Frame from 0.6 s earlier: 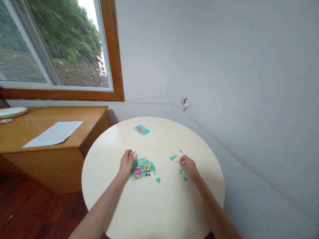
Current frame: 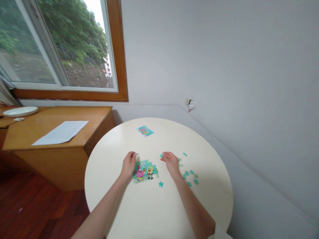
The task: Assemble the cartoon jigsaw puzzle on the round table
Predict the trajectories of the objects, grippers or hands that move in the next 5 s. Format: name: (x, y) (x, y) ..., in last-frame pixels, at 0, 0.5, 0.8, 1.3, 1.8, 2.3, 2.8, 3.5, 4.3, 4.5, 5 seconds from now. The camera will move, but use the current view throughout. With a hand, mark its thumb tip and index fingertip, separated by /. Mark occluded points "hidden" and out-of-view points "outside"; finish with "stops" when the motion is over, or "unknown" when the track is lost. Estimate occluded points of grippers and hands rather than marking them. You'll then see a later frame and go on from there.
pale green jigsaw piece: (161, 156) (161, 157) (153, 167) (134, 169) (138, 162) (138, 155) (137, 155) (137, 156) (130, 166) stops
left hand: (135, 154)/(136, 155) (135, 154)/(137, 155) (135, 154)/(137, 155) (128, 153)/(131, 153) (129, 152)/(132, 153) (138, 153)/(137, 157) (137, 154)/(137, 157) (137, 154)/(136, 157) (127, 170)/(127, 174) stops
right hand: (162, 152)/(163, 153) (160, 156)/(161, 155) (151, 167)/(153, 167) (131, 172)/(134, 171) (137, 161)/(141, 161) (138, 154)/(142, 155) (136, 157)/(140, 158) (157, 169)/(155, 166) (159, 172)/(155, 170) stops

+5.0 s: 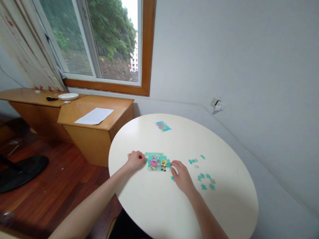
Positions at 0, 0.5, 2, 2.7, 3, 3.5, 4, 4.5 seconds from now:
teal jigsaw piece: (192, 161) (192, 161) (192, 161) (193, 161) (193, 162) (193, 161) (179, 156) (168, 157)
right hand: (173, 167)/(168, 164) (173, 168)/(168, 165) (206, 168)/(202, 167) (192, 161)/(191, 160) (192, 162)/(192, 161) (193, 162)/(193, 160) (177, 154)/(179, 156) (167, 156)/(168, 157)

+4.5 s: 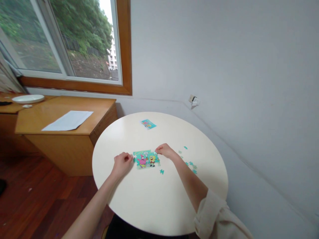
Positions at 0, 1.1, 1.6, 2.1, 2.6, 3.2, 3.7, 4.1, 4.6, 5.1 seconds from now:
right hand: (155, 153)/(155, 153) (155, 154)/(156, 153) (170, 146)/(170, 147) (179, 154)/(177, 151) (183, 152)/(181, 151) (181, 154)/(180, 153) (198, 165)/(197, 165) (195, 167)/(195, 167) (196, 166)/(195, 168) (193, 168)/(193, 166)

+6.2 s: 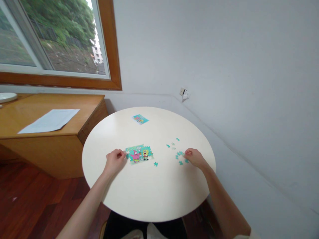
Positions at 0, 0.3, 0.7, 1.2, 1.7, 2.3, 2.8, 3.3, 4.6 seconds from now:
pale green and beige jigsaw piece: (184, 155) (182, 152) (154, 151) (150, 156) (150, 157) (151, 157) stops
left hand: (125, 153)/(124, 158) (125, 153)/(124, 158) (125, 153)/(124, 158) (125, 153)/(124, 158) (125, 153)/(124, 158) (124, 153)/(124, 158) (124, 154)/(124, 158) (125, 153)/(124, 157) (126, 151)/(127, 149)
right hand: (185, 157)/(185, 156) (182, 153)/(182, 152) (155, 152)/(153, 152) (150, 156)/(148, 157) (150, 157)/(147, 158) (150, 156)/(149, 156) (171, 139)/(169, 137) (188, 147)/(189, 143) (189, 148)/(189, 144)

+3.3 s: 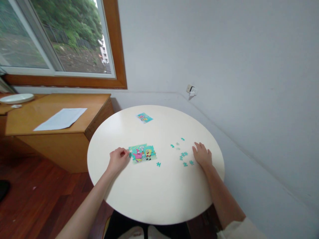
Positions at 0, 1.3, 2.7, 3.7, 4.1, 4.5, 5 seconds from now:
left hand: (127, 152)/(127, 156) (128, 150)/(130, 148) (135, 154)/(136, 150) (133, 152)/(130, 146) stops
right hand: (194, 148)/(195, 144) (194, 149)/(194, 144) (195, 148)/(195, 144) (192, 154)/(189, 150) (191, 163)/(191, 159) (191, 162)/(192, 161) (192, 163)/(193, 161)

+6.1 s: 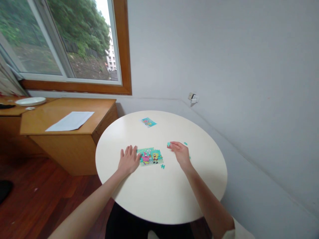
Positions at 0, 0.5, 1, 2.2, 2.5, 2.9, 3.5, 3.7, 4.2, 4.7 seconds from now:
turquoise jigsaw piece: (169, 144) (158, 146) (155, 148) stops
right hand: (169, 143)/(169, 144) (158, 145)/(159, 145) (156, 148)/(156, 148) (167, 143)/(167, 144) (189, 143)/(191, 145) (190, 152)/(190, 153) (189, 153)/(188, 153) (189, 153)/(188, 153) (192, 154)/(189, 153) (189, 157)/(188, 156)

